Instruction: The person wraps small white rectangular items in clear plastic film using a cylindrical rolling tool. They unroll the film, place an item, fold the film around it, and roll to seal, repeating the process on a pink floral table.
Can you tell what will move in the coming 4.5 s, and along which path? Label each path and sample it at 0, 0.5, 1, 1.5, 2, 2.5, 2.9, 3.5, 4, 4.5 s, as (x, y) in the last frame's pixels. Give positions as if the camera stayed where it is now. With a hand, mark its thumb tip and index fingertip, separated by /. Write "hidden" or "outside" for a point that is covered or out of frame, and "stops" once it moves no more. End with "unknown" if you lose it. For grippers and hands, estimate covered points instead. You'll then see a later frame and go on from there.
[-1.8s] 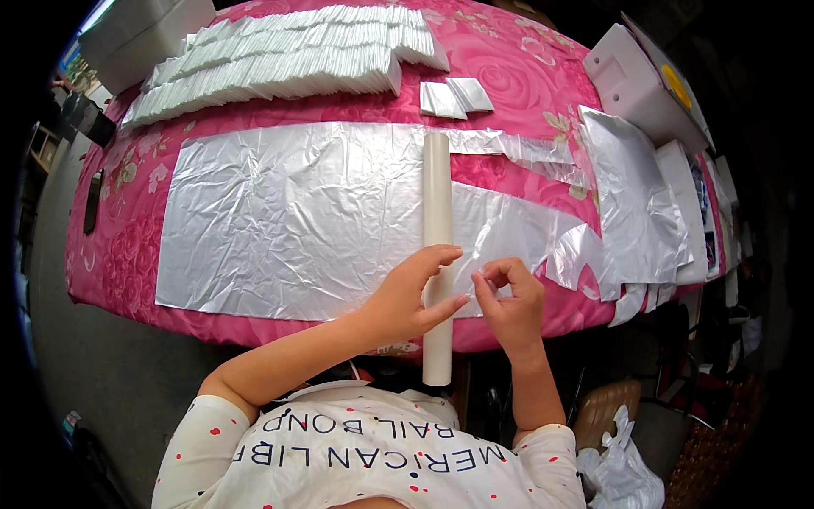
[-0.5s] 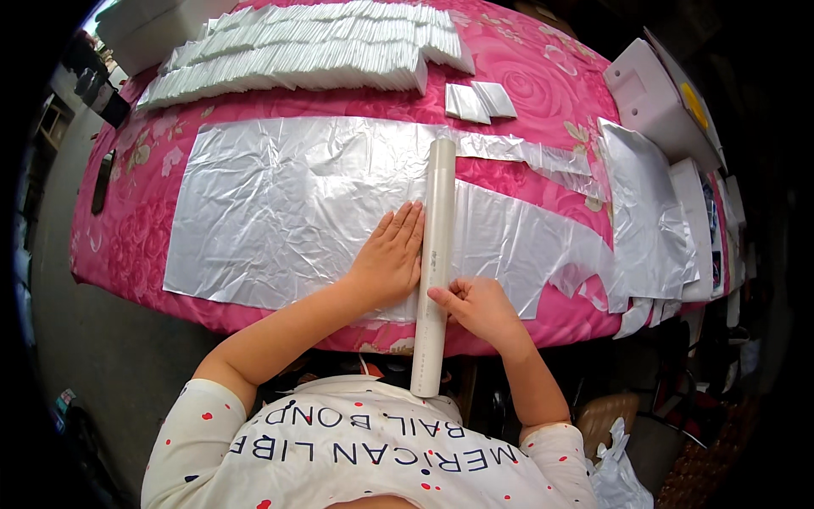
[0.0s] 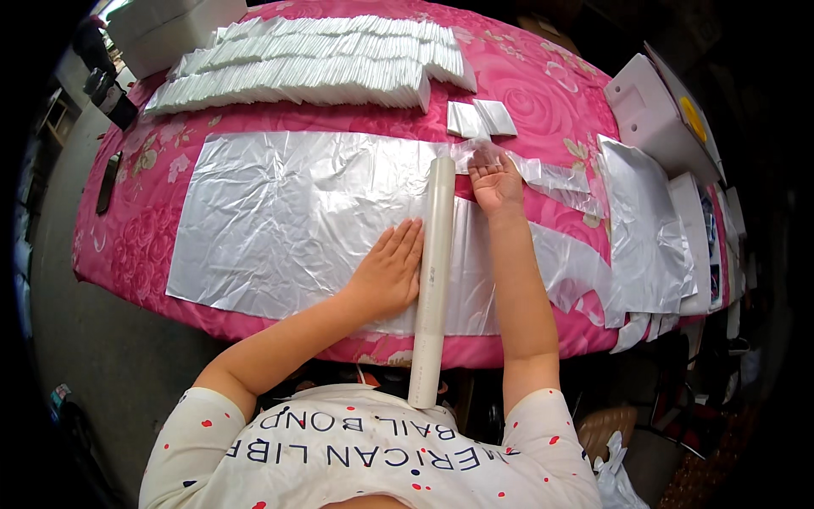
white plastic pipe: (434, 277) (434, 277) (434, 277) (434, 277) (434, 277) (434, 277) (430, 284) (261, 258) (205, 233) (194, 241)
translucent white plastic bag: (371, 229) (369, 232) (347, 220) (323, 228) (314, 230) (314, 232) (310, 234) (278, 237) (215, 222) (215, 208)
left hand: (414, 272)/(419, 231) (413, 274)/(419, 232) (403, 290)/(404, 246) (335, 287)/(332, 244) (343, 280)/(314, 226) (329, 281)/(311, 235) (276, 264)/(268, 238) (214, 268)/(220, 255) (222, 323)/(178, 292) (198, 347)/(255, 318)
right hand: (504, 148)/(491, 146) (573, 121)/(561, 101) (263, 265)/(265, 191) (301, 202)/(299, 183) (387, 151)/(365, 128) (603, 225)/(582, 210) (438, 321)/(440, 266) (266, 398)/(240, 363) (203, 253)/(193, 219) (200, 192)/(201, 187)

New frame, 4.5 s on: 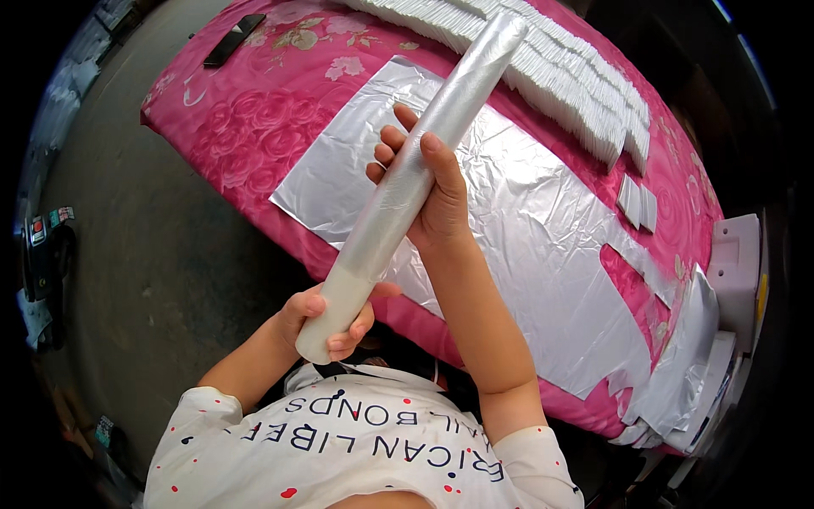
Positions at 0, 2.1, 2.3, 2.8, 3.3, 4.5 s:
white plastic pipe: (407, 188) (452, 293) (447, 293) (447, 311) (406, 351) (516, 288)
translucent white plastic bag: (426, 155) (479, 275) (474, 274) (501, 272) (547, 279) (522, 269)
left hand: (324, 303)/(394, 289) (384, 353)/(402, 345) (380, 353)/(400, 348) (373, 360)/(389, 355) (329, 368)/(348, 343) (461, 386)/(492, 337)
right hand: (430, 131)/(398, 114) (580, 209)/(565, 211) (555, 216)/(544, 226) (588, 228)/(582, 232) (626, 252)/(620, 254) (521, 319)/(540, 285)

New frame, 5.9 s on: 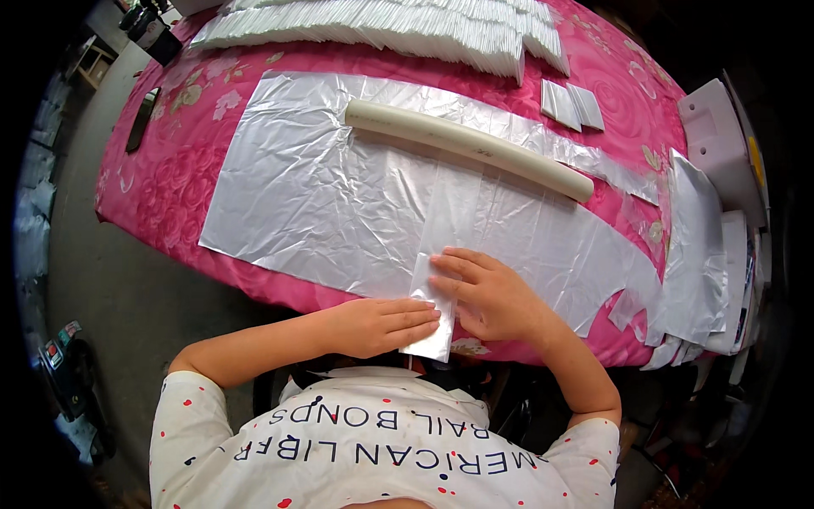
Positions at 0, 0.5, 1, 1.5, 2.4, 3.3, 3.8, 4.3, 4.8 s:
translucent white plastic bag: (444, 247) (443, 265) (456, 224) (455, 226) (444, 251) (447, 229) (450, 229) (503, 178) (547, 134)
left hand: (403, 343)/(433, 324) (421, 316)/(444, 256) (442, 291)/(453, 235) (430, 266)/(449, 233) (420, 298)/(438, 257) (459, 283)/(446, 205) (413, 313)/(419, 255) (353, 345)/(360, 344) (361, 328)/(368, 303)
right hand: (463, 301)/(439, 281) (464, 286)/(454, 266) (463, 236)/(470, 248) (467, 255)/(464, 215) (467, 276)/(461, 262) (462, 241)/(468, 251) (438, 245)/(451, 207) (331, 343)/(326, 294) (563, 149)/(561, 149)

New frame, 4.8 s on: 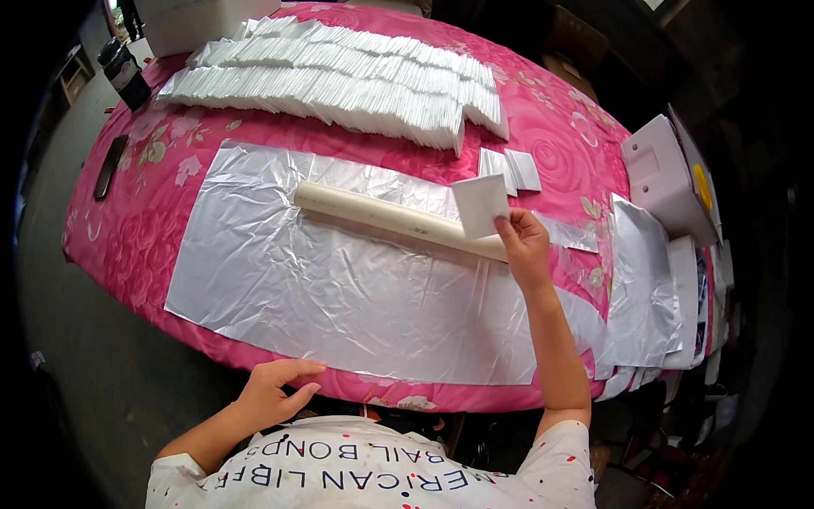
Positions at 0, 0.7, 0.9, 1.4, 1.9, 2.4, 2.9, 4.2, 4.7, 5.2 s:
white plastic pipe: (410, 221) (410, 221) (410, 221) (390, 288) (432, 308) stops
translucent white plastic bag: (481, 206) (514, 177) stops
translucent white plastic bag: (371, 267) (371, 267) (371, 267) (371, 267) (371, 267) (371, 267) (411, 283) (402, 294) (405, 301) (340, 268)
left hand: (316, 390)/(321, 369) (330, 392)/(339, 372) (329, 391)/(340, 371) (397, 345)/(401, 287) (438, 375)/(453, 320) (439, 375)/(456, 323) (442, 375)/(460, 324) (428, 366)/(430, 326) (390, 337)/(393, 305) (223, 247)/(226, 221)
right hand: (497, 218)/(495, 218) (516, 183)/(523, 176) (513, 197)/(524, 182) (427, 375)/(429, 338) (587, 331)/(602, 318) (501, 336)/(524, 306) (588, 326)/(591, 326) (440, 370)/(445, 365) (597, 374)/(599, 366) (414, 414)/(421, 411)

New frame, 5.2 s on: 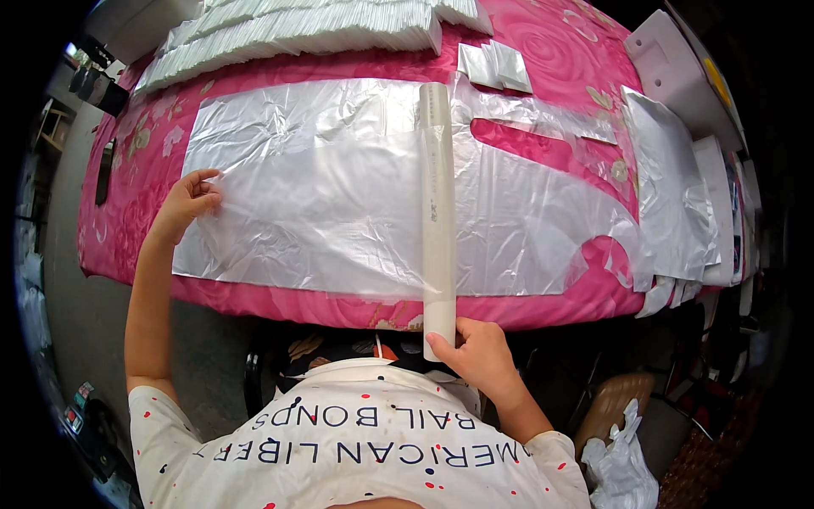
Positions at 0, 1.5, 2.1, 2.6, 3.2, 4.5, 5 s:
white plastic pipe: (439, 219) (450, 215) (450, 215) (450, 215) (395, 208) (216, 202) (299, 165)
translucent white plastic bag: (343, 197) (364, 185) (355, 178) (328, 179) (350, 182) (223, 172) (304, 135)
left hand: (216, 198)/(218, 174) (423, 246)/(426, 202) (435, 251)/(436, 202) (425, 194)/(423, 141) (313, 93)/(344, 95) (197, 317)/(250, 274) (316, 288)/(312, 251)
right hand: (431, 336)/(441, 334) (555, 99)/(533, 84) (240, 171)/(251, 149) (396, 242)/(398, 179) (361, 276)/(349, 224) (193, 174)/(212, 149) (254, 170)/(281, 137)

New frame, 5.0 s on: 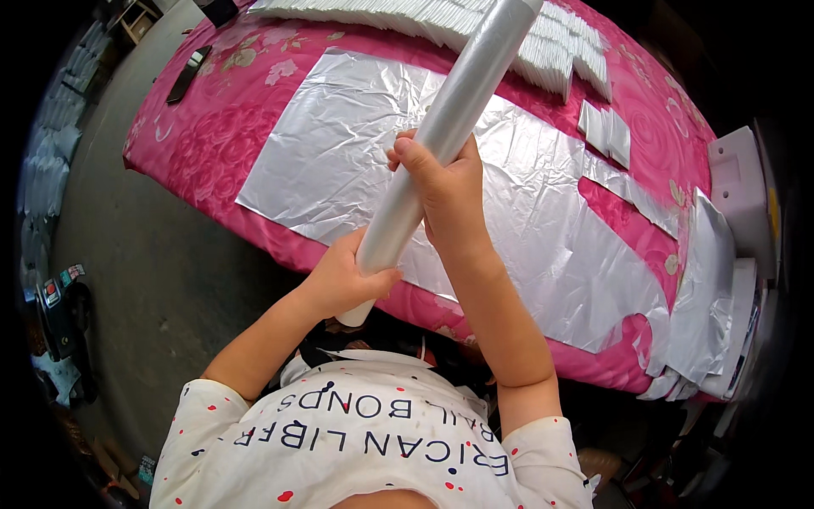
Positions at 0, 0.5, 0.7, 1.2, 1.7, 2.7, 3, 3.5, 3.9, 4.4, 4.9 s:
white plastic pipe: (430, 153) (423, 205) (412, 242) (392, 270) (391, 277) (455, 257) (469, 234) (469, 234) (570, 206) (483, 256) (506, 145)
translucent white plastic bag: (443, 127) (441, 181) (426, 228) (414, 250) (413, 259) (475, 225) (480, 218) (472, 217) (472, 218) (467, 223) (463, 227)
left hand: (400, 276)/(400, 237) (369, 250)/(394, 262) (354, 295)/(369, 303) (339, 327)/(356, 329) (338, 330)/(358, 333) (410, 274)/(434, 237) (432, 328)/(463, 281) (426, 358)/(456, 303) (430, 358)/(459, 306) (423, 329)/(460, 307) (419, 328)/(453, 312)
right hand: (399, 141)/(424, 120) (423, 157)/(439, 152) (487, 133)/(493, 134) (495, 171)/(489, 177) (492, 193)/(492, 203) (546, 149)/(542, 156) (534, 147)/(533, 154) (504, 214)/(507, 176) (574, 241)/(578, 204) (513, 278)/(502, 245) (523, 176)/(512, 143)

